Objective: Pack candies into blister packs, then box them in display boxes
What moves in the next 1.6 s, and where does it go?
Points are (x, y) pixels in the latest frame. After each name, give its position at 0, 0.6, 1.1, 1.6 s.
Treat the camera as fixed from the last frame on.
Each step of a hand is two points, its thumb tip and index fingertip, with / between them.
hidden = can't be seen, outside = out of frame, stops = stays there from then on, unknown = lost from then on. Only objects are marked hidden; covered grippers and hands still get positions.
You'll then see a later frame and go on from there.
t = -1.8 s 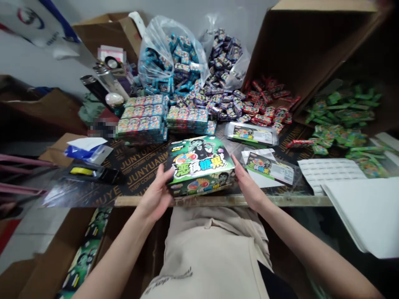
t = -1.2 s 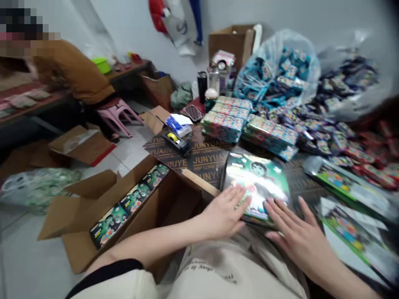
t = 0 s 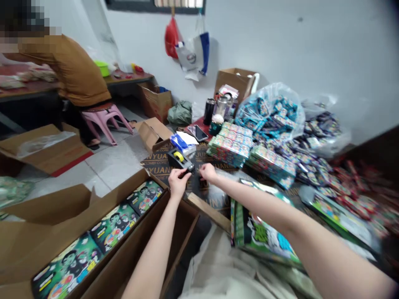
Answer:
green printed candy display box: (265, 228) (286, 236) (276, 227) (281, 231)
left hand: (188, 173)/(185, 169) (267, 260)/(278, 238) (267, 261)/(278, 237) (286, 268)/(291, 246)
right hand: (196, 169)/(199, 172) outside (274, 260)/(274, 275) unknown

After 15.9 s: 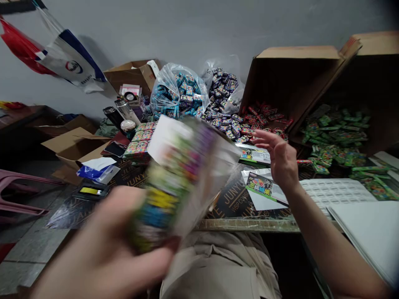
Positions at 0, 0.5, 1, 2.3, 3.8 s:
green printed candy display box: hidden (218, 164) (200, 174) stops
stack of colorful candy blister packs: (137, 152) (137, 152) (142, 151) (148, 189) (197, 192)
right hand: (284, 142)/(258, 130) (216, 192)/(215, 181) (161, 143)/(161, 155) (157, 204)/(140, 176) unknown

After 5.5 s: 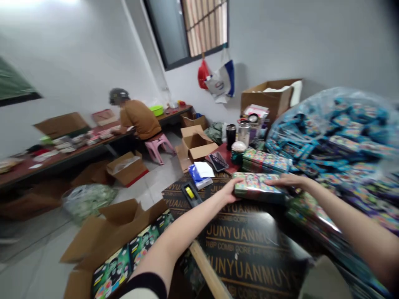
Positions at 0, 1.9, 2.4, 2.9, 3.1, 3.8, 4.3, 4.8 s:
green printed candy display box: (325, 281) hidden hidden hidden hidden hidden hidden outside
stack of colorful candy blister packs: (259, 188) hidden outside outside outside outside outside outside

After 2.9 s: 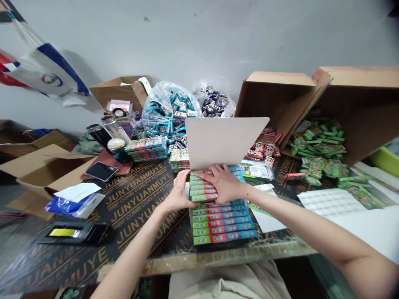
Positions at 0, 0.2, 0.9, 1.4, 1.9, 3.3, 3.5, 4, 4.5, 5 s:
stack of colorful candy blister packs: (223, 224) (223, 224) (223, 224) (223, 224) (223, 210) hidden hidden hidden hidden hidden
stack of colorful candy blister packs: (216, 185) (215, 189) (218, 193) (218, 192) (213, 182) hidden hidden hidden hidden hidden
left hand: (199, 204)/(193, 172) (196, 207)/(193, 177) (208, 202)/(208, 183) (183, 199)/(188, 187) (168, 176)/(177, 169) (204, 229)/(198, 206) (203, 227)/(198, 206) (201, 223)/(199, 204) (199, 222)/(196, 199) (202, 234)/(196, 212)
right hand: (216, 200)/(197, 172) (215, 206)/(196, 176) (219, 198)/(214, 181) (253, 185)/(246, 172) (246, 173)/(235, 167) (249, 224)/(256, 235) (251, 225)/(259, 238) (251, 229)/(260, 243) (243, 236)/(250, 242) (247, 223)/(250, 226)

